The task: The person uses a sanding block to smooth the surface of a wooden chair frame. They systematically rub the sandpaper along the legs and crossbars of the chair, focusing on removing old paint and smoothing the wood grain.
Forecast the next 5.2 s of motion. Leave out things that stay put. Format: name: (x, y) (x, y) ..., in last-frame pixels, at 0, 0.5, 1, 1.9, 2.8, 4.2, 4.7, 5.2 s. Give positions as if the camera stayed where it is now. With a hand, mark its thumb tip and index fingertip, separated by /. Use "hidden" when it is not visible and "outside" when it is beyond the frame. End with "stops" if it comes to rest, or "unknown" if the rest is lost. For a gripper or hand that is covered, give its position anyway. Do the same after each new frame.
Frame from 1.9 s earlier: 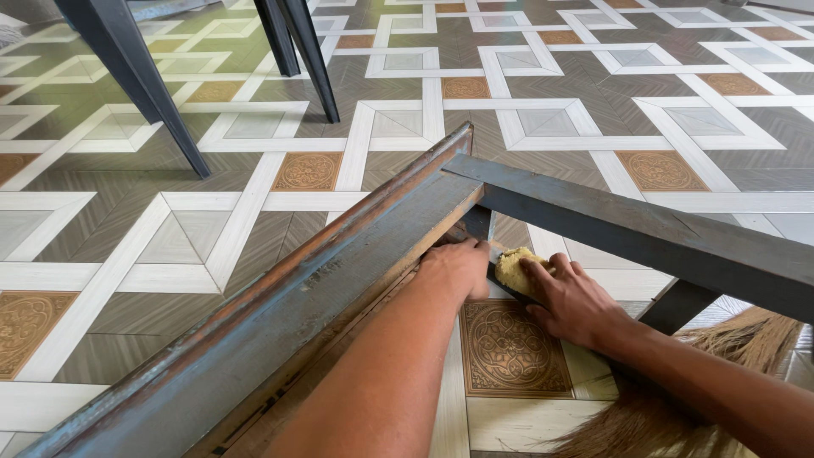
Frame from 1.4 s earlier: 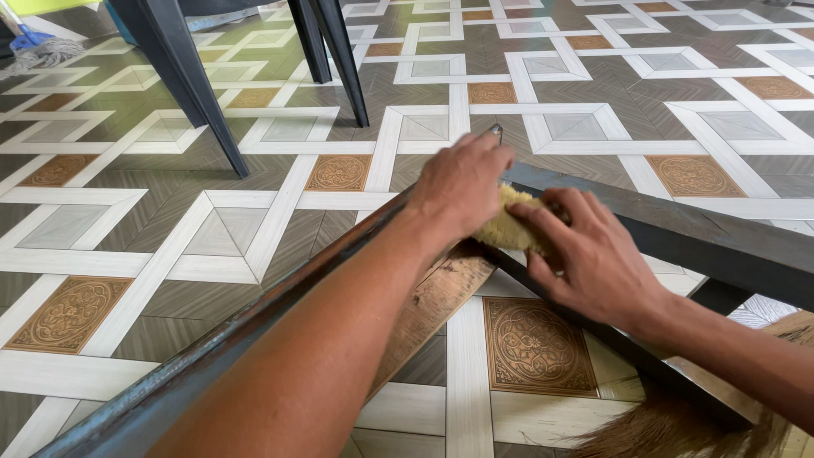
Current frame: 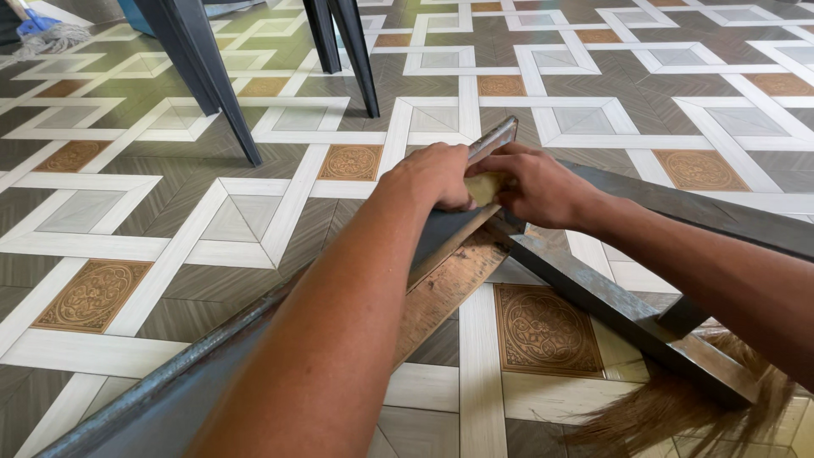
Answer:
yellow sanding block: (483, 188) (497, 187) (544, 179) (447, 221) (397, 247) (234, 398) (328, 332) outside
left hand: (470, 210)/(456, 180) (478, 214)/(470, 188) (520, 202)/(518, 165) (433, 239)/(421, 204) (381, 297)/(368, 232) outside/(184, 396) (308, 383)/(289, 332) outside
right hand: (508, 202)/(470, 176) (512, 200)/(489, 174) (571, 190)/(540, 160) (463, 231)/(439, 205) (423, 261)/(400, 231) (282, 386)/(244, 373) (356, 342)/(326, 303) outside

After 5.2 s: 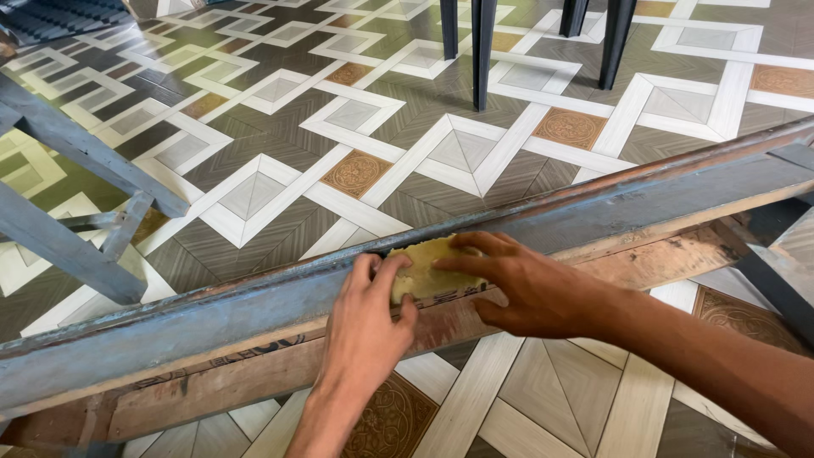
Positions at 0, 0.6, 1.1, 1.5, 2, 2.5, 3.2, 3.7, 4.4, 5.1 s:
yellow sanding block: (431, 268) (517, 240) (452, 262) (429, 272) (497, 251) (541, 263) (622, 282) (559, 264) (583, 256) (617, 248)
left hand: (404, 303)/(402, 262) (507, 268)/(491, 229) (422, 297)/(426, 253) (402, 306)/(409, 263) (479, 281)/(481, 241) (506, 288)/(533, 260) (600, 268)/(626, 281) (604, 248)/(621, 243) (590, 254)/(643, 235) (602, 236)/(637, 233)
right hand: (481, 306)/(439, 263) (562, 249)/(524, 227) (492, 296)/(449, 259) (472, 303)/(432, 270) (500, 284)/(474, 223) (542, 292)/(547, 248) (604, 276)/(637, 270) (555, 252)/(592, 253) (561, 253)/(591, 254) (592, 269)/(623, 240)

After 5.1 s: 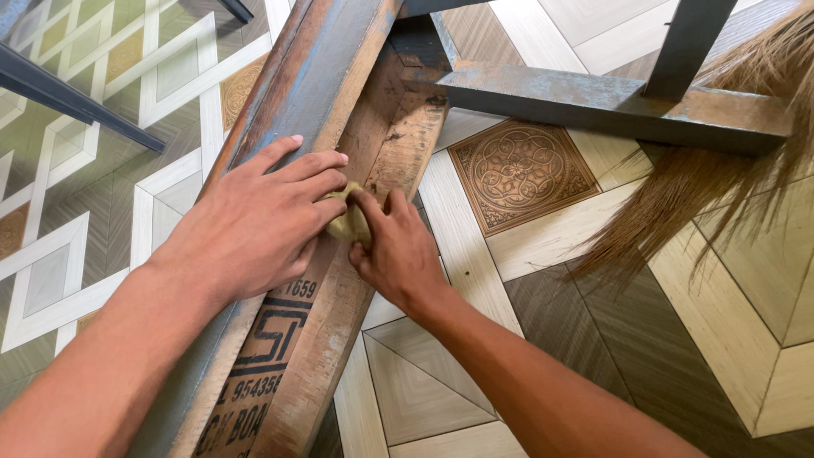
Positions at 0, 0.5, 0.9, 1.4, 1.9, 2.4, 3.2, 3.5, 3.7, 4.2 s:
yellow sanding block: (348, 218) (343, 273) (362, 233) (359, 247) (351, 274) (370, 217) (335, 285) (343, 270) (359, 247) (359, 235)
left hand: (306, 237)/(338, 195) (309, 238)/(311, 221) (319, 316)/(326, 267) (351, 360)/(336, 310) (343, 353)/(329, 318) (366, 297)/(341, 235) (354, 307)/(304, 294) (357, 295)/(311, 274) (369, 272)/(326, 242) (375, 255)/(332, 243)
right hand: (360, 249)/(357, 194) (374, 300)/(352, 254) (392, 236)/(370, 210) (409, 258)/(364, 242) (394, 271)/(347, 272) (410, 201)/(366, 196) (384, 296)/(339, 298) (397, 276)/(345, 272) (409, 245)/(359, 247) (407, 235)/(366, 239)

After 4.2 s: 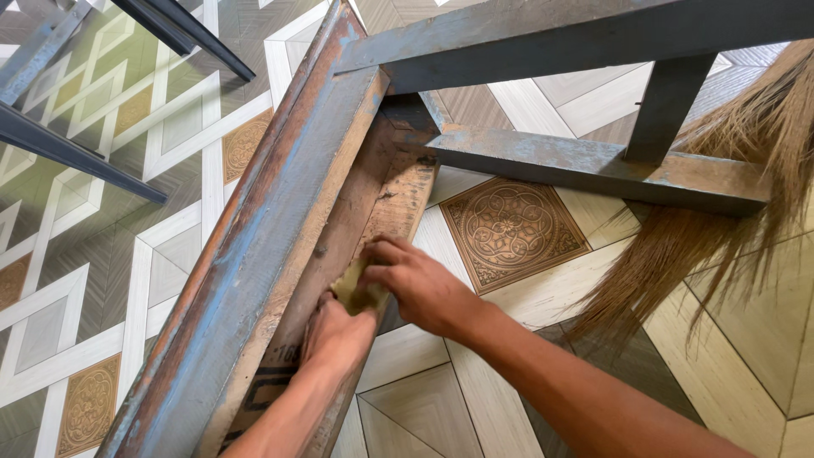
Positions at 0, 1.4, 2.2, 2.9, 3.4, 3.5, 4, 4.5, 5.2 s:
yellow sanding block: (357, 286) (402, 195) (371, 261) (362, 257) (376, 238) (373, 239) (356, 214) (347, 245) (344, 242)
left hand: (373, 304)/(331, 293) (417, 243)/(370, 202) (387, 295)/(337, 250) (375, 284)/(345, 232) (396, 250)/(362, 197) (393, 251)/(360, 200) (364, 246)/(345, 229) (347, 276)/(318, 258) (336, 285)/(331, 292)
right hand: (402, 287)/(364, 292) (441, 188)/(407, 179) (402, 257)/(375, 254) (374, 287)/(364, 232) (356, 260)/(376, 221) (354, 254)/(369, 214) (354, 234)/(374, 199) (338, 248)/(369, 214) (341, 223)/(372, 224)

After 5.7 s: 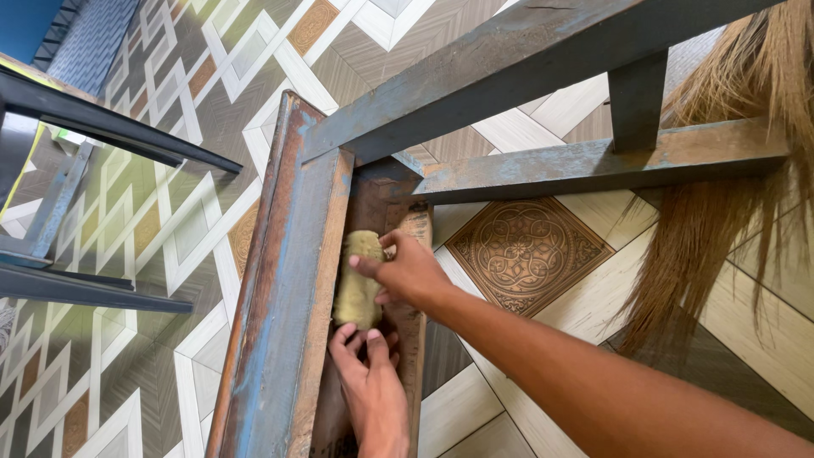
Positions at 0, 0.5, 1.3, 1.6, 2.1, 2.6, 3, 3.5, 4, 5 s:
yellow sanding block: (360, 280) (359, 219) (366, 235) (371, 247) (361, 232) (369, 253) (357, 254) (370, 283) (366, 314) (390, 385)
left hand: (374, 336)/(356, 327) (375, 283)/(340, 259) (393, 292)/(355, 282) (396, 299)/(362, 288) (383, 290)/(330, 277) (393, 305)/(357, 297) (383, 314)/(336, 300) (406, 348)/(371, 332) (414, 395)/(388, 372) (403, 450)/(365, 400)
right hand: (351, 261)/(383, 248) (349, 218)/(375, 190) (353, 242)/(389, 211) (360, 253)/(393, 219) (344, 242)/(379, 205) (356, 259)/(392, 225) (344, 267)/(375, 225) (370, 301)/(392, 252) (380, 348)/(386, 288) (422, 380)/(376, 369)

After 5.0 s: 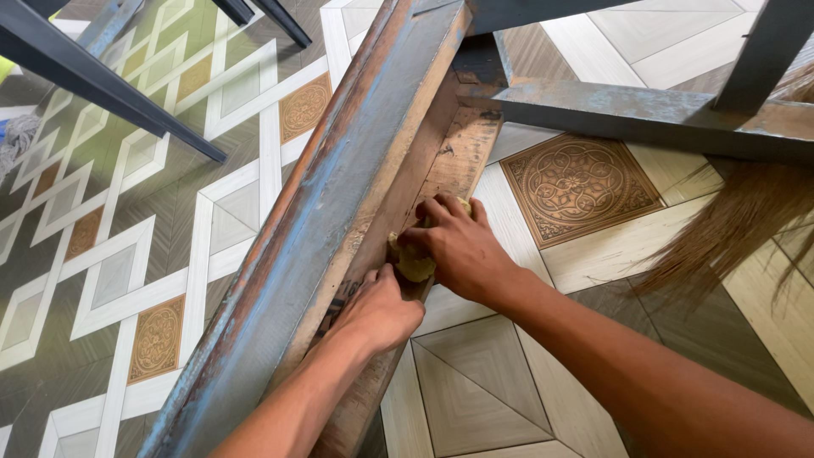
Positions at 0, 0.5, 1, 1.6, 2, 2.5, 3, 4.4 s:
yellow sanding block: (413, 257) (415, 270) (397, 299) (369, 336) (351, 398) (332, 452) (349, 440) outside
left hand: (410, 308)/(383, 265) (417, 321)/(395, 284) (420, 351)/(383, 307) (387, 387)/(353, 350) (370, 453)/(335, 421) outside outside outside
right hand: (442, 263)/(405, 239) (451, 269)/(405, 243) (437, 295)/(393, 277) (411, 342)/(372, 322) (389, 405)/(353, 375) (359, 454)/(325, 426) (379, 416)/(353, 401) outside

